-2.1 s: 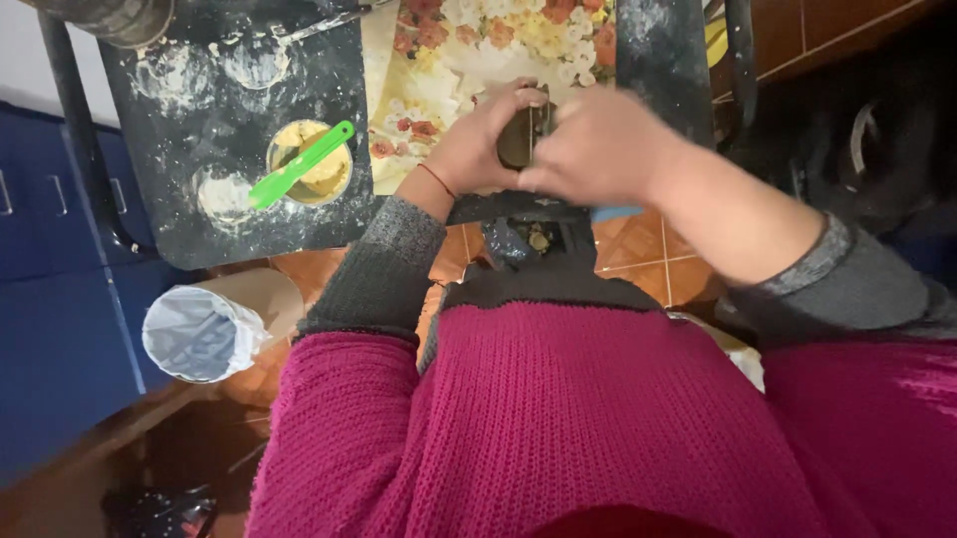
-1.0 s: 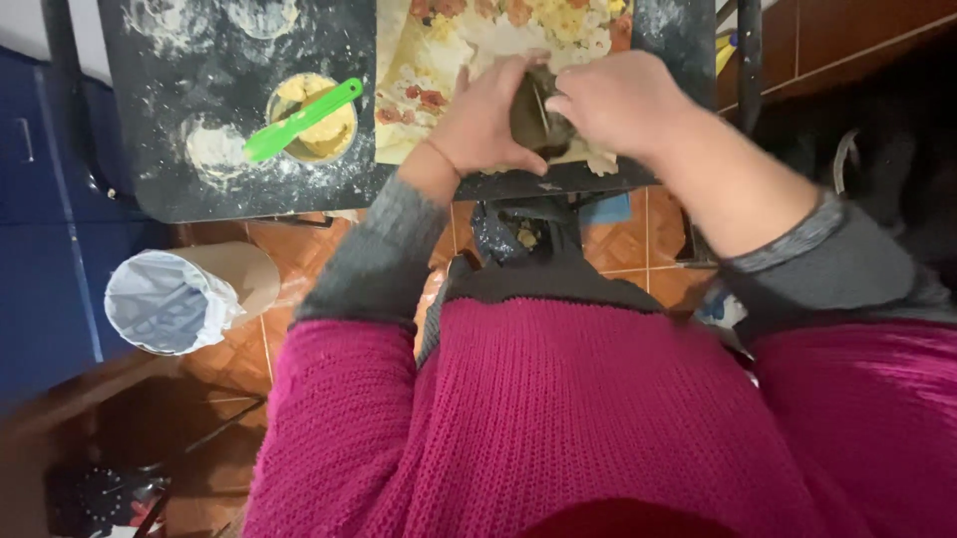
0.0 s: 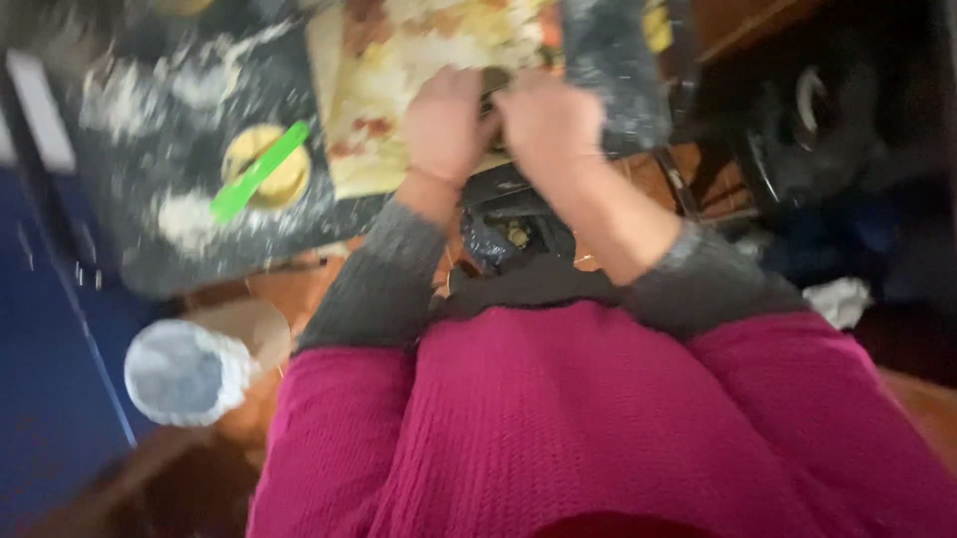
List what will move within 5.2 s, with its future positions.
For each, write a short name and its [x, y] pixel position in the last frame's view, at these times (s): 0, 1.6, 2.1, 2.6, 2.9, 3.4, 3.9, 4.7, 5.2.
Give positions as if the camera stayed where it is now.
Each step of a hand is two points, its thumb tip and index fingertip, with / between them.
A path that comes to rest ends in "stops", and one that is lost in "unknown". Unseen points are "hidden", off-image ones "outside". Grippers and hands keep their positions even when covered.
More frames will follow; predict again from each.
brass flask with metal clamp: [492, 93] outside outside hidden hidden hidden hidden hidden hidden
open brass flask filled with yellow plaster: hidden outside outside [837, 212] [551, 172] [495, 153] [438, 134] stops
green plastic spatula: [260, 170] [260, 170] [260, 170] [260, 170] [260, 170] [260, 170] [284, 86] [336, 151] [370, 77]
gray mixing bowl: [266, 167] [266, 167] [266, 167] [266, 167] [266, 167] [266, 167] [266, 167] [402, 175] [373, 97]
left hand: [495, 104]/[474, 88] [849, 231]/[862, 220] [817, 246]/[818, 238] [683, 278]/[674, 276] [480, 280]/[471, 278] [339, 305]/[332, 301] [262, 225]/[262, 212] [332, 116]/[395, 110] [327, 113]/[325, 38]
right hand: [512, 102]/[524, 101] outside outside [908, 238]/outside [571, 200]/[554, 122] [408, 177]/[365, 128] [308, 113]/[316, 118] [377, 130]/[349, 118] [428, 106]/[396, 76]

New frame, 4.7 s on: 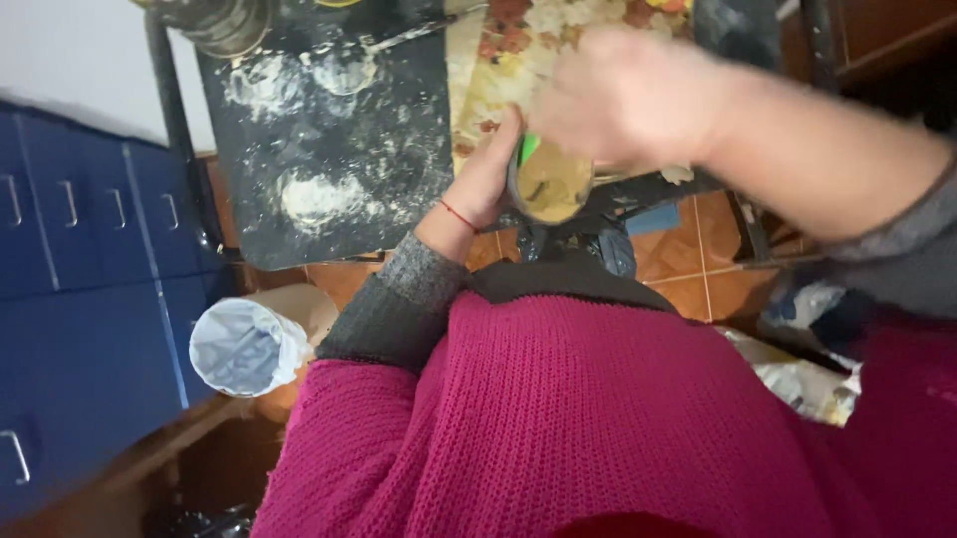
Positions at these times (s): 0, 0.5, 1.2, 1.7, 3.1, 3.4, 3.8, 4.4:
green plastic spatula: [531, 145] [582, 76] [601, 90] [577, 183] [630, 142] [618, 140] [617, 143] [631, 133]
gray mixing bowl: [550, 176] [557, 97] [573, 115] [561, 124] [476, 191] stops
left hand: [509, 112]/[556, 113] [521, 108]/[526, 36] [553, 93]/[557, 58] [505, 112]/[540, 70] [424, 179]/[454, 148] [430, 178]/[458, 148] stops
right hand: [577, 128]/[550, 114] [634, 109]/[608, 77] [644, 102]/[633, 80] [574, 199]/[562, 191] [663, 152]/[636, 140] [651, 151]/[623, 138] [652, 157]/[622, 144] [662, 154]/[637, 131]

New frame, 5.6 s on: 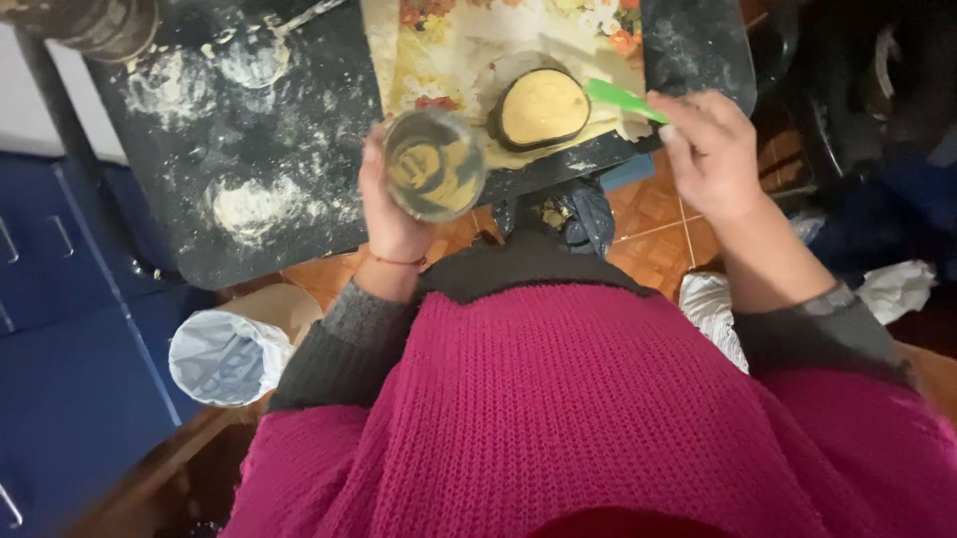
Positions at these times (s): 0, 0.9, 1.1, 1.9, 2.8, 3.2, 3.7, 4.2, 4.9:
green plastic spatula: [634, 103] [544, 85] [567, 42] [544, 125] [550, 95] [551, 130] [563, 82] [593, 41] [618, 85]
gray mixing bowl: [432, 164] [528, 142] [512, 87] [539, 75] [533, 68] [534, 80] [517, 72] [510, 71] [404, 90]
left hand: [370, 150]/[402, 119] [500, 100]/[512, 59] [502, 75]/[487, 29] [489, 37]/outside [497, 44]/outside [499, 63]/[513, 13] [429, 32]/outside [505, 54]/[496, 4] [331, 82]/[359, 40]
right hand: [663, 127]/[645, 105] [601, 74]/[581, 46] [614, 77]/[602, 45] [601, 151]/[577, 102] [621, 120]/[598, 76] [554, 155]/[560, 118] [609, 116]/[583, 76] [646, 84]/[625, 43] [616, 120]/[607, 107]

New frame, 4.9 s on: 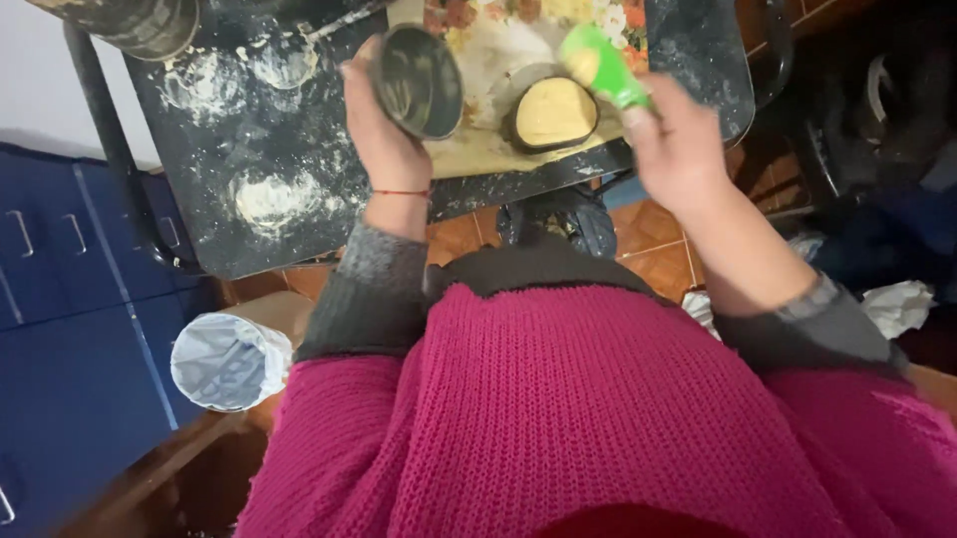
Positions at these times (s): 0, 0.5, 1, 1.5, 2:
green plastic spatula: [616, 81] [533, 108] [541, 103] [568, 83] [586, 81]
gray mixing bowl: [417, 82] [477, 102] [502, 90] [500, 64] [497, 81]
left hand: [351, 70]/[377, 36] [409, 70]/[449, 48] [505, 68]/[505, 29] [449, 57]/[463, 13] [482, 66]/[472, 27]
right hand: [614, 113]/[606, 101] [587, 114]/[555, 92] [578, 128]/[563, 91] [585, 118]/[573, 85] [633, 91]/[613, 73]

